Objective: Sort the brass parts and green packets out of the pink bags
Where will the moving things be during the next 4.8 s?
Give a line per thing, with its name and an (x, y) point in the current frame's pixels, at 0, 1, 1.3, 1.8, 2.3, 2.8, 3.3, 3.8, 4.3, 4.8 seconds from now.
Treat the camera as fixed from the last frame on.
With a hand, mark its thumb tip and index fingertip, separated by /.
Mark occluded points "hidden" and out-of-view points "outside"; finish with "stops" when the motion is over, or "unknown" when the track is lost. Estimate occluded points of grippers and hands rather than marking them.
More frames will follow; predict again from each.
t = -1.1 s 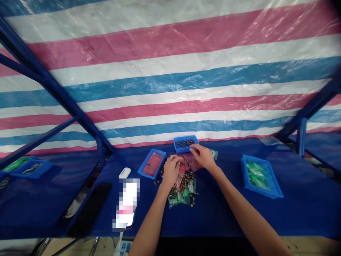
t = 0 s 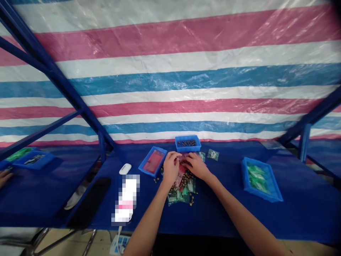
left hand: (177, 159)/(182, 156) (176, 158)/(179, 156) (177, 160)/(182, 157) (180, 161)/(182, 157) (174, 155)/(176, 153) (170, 153)/(172, 152) (171, 154)/(173, 152) (171, 154)/(174, 152) (182, 160)/(185, 156) (181, 158)/(182, 157)
right hand: (185, 162)/(184, 161) (182, 165)/(180, 166) (187, 155)/(183, 152) (185, 160)/(183, 157) (184, 152)/(182, 151) (178, 158)/(174, 158) (179, 158)/(176, 159) (179, 159)/(177, 159) (183, 158)/(182, 161) (185, 156)/(185, 160)

